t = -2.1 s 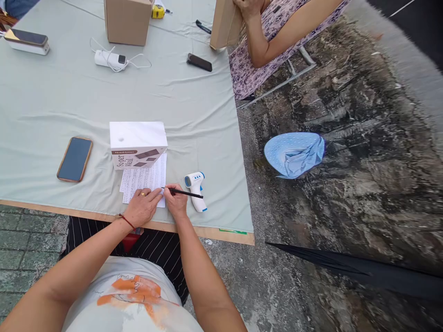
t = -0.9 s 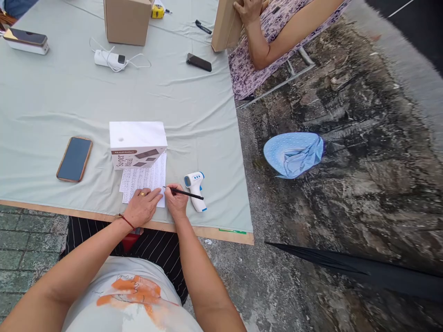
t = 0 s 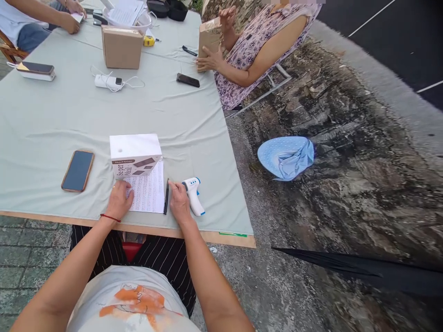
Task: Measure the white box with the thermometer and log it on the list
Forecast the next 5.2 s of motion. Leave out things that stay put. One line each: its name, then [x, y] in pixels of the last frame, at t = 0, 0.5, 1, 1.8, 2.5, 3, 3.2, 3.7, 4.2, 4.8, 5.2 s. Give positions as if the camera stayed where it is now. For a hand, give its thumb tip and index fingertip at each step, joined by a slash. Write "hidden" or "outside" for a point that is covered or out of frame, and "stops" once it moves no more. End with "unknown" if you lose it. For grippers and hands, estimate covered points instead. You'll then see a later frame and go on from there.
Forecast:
white printed box: [136, 155] [130, 155] [128, 152] [128, 154] [128, 155] [128, 154] [129, 153] [127, 155] [126, 152] [126, 152] [104, 141]
white and blue infrared thermometer: [194, 195] [191, 189] [189, 187] [164, 185] [137, 189] [138, 190] [137, 189] [137, 191] [165, 200] [176, 194] [189, 189]
left hand: [130, 191]/[131, 189] [119, 172]/[111, 159] [120, 170]/[111, 159] [115, 164]/[116, 155] [118, 167]/[118, 159] [121, 167]/[119, 159] [121, 167]/[119, 159] [124, 171]/[118, 158] [123, 169]/[117, 156] [120, 167]/[108, 148] [111, 162]/[80, 147]
right hand: [175, 192]/[166, 182] [186, 196]/[194, 188] [187, 194]/[192, 187] [159, 187]/[158, 180] [132, 188]/[129, 190] [133, 188]/[131, 191] [133, 187]/[131, 192] [130, 190]/[131, 194] [156, 197]/[153, 200] [170, 191]/[165, 194] [184, 196]/[195, 187]

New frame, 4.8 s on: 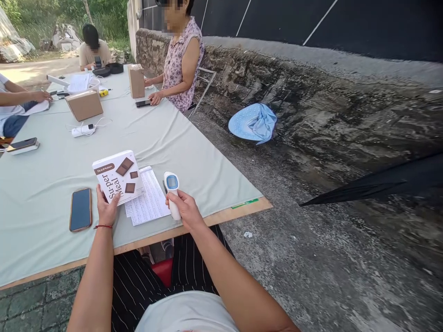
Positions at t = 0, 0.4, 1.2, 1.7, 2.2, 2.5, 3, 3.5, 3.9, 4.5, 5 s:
white printed box: [118, 178] [97, 176] [108, 175] stops
white and blue infrared thermometer: [172, 192] [188, 187] [195, 190] stops
black pen: [166, 200] [166, 200] [170, 191] [175, 193] [182, 199] [192, 192] [180, 193] [180, 194] stops
left hand: [118, 193]/[103, 182] [109, 192]/[79, 190] [114, 193]/[89, 184] [107, 194]/[95, 189] [156, 211]/[155, 208] [170, 216]/[172, 210] [170, 216]/[171, 208] stops
right hand: [168, 192]/[166, 198] [187, 196]/[194, 184] [173, 196]/[169, 186] [177, 195]/[172, 189] [176, 196]/[171, 190] [176, 196]/[177, 196] [169, 197]/[169, 198] stops

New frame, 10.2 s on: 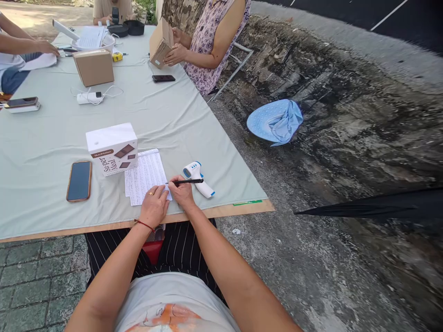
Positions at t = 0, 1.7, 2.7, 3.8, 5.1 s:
white printed box: [112, 149] [111, 149] [125, 157] stops
white and blue infrared thermometer: [198, 179] [197, 176] hidden [136, 159] [136, 159]
black pen: [186, 182] [163, 179] stops
left hand: [167, 199]/[170, 192] [117, 168]/[103, 155] [119, 167]/[117, 165] stops
right hand: [171, 183]/[170, 184] [182, 178]/[183, 165] unknown

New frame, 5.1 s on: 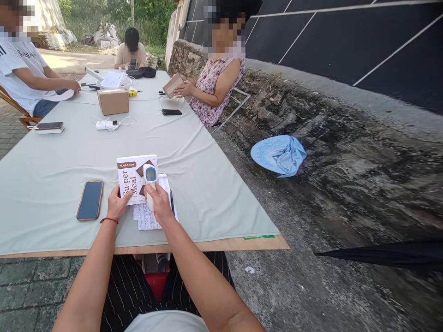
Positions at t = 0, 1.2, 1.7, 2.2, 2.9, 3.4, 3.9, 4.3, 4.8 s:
white printed box: [136, 179] [137, 179] [137, 179] [136, 179] [138, 179] [126, 170] stops
white and blue infrared thermometer: [150, 183] hidden hidden [151, 183] [181, 191] [203, 199] [191, 194] [194, 196] [198, 199]
left hand: [132, 191]/[128, 185] [132, 190]/[128, 185] [133, 190]/[128, 184] [133, 191]/[128, 185] [133, 191]/[124, 180] [125, 188]/[106, 176] [126, 186]/[107, 173] [130, 187]/[111, 174] [120, 192]/[110, 186]

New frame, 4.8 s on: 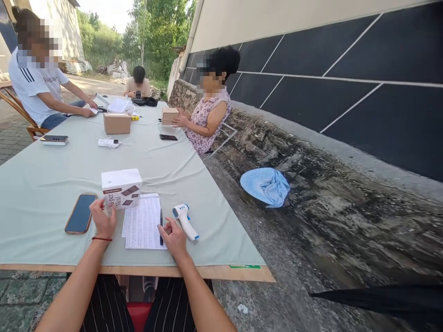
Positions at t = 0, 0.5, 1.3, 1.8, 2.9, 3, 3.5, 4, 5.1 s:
black pen: [161, 227] [169, 229] [188, 234] [186, 229] [181, 230] stops
left hand: [113, 207]/[105, 200] [155, 236]/[158, 237] [160, 244]/[159, 236] [159, 240]/[160, 230] stops
right hand: [159, 225]/[162, 219] [170, 225]/[163, 217] [171, 229]/[170, 227] [168, 226]/[167, 227] stops

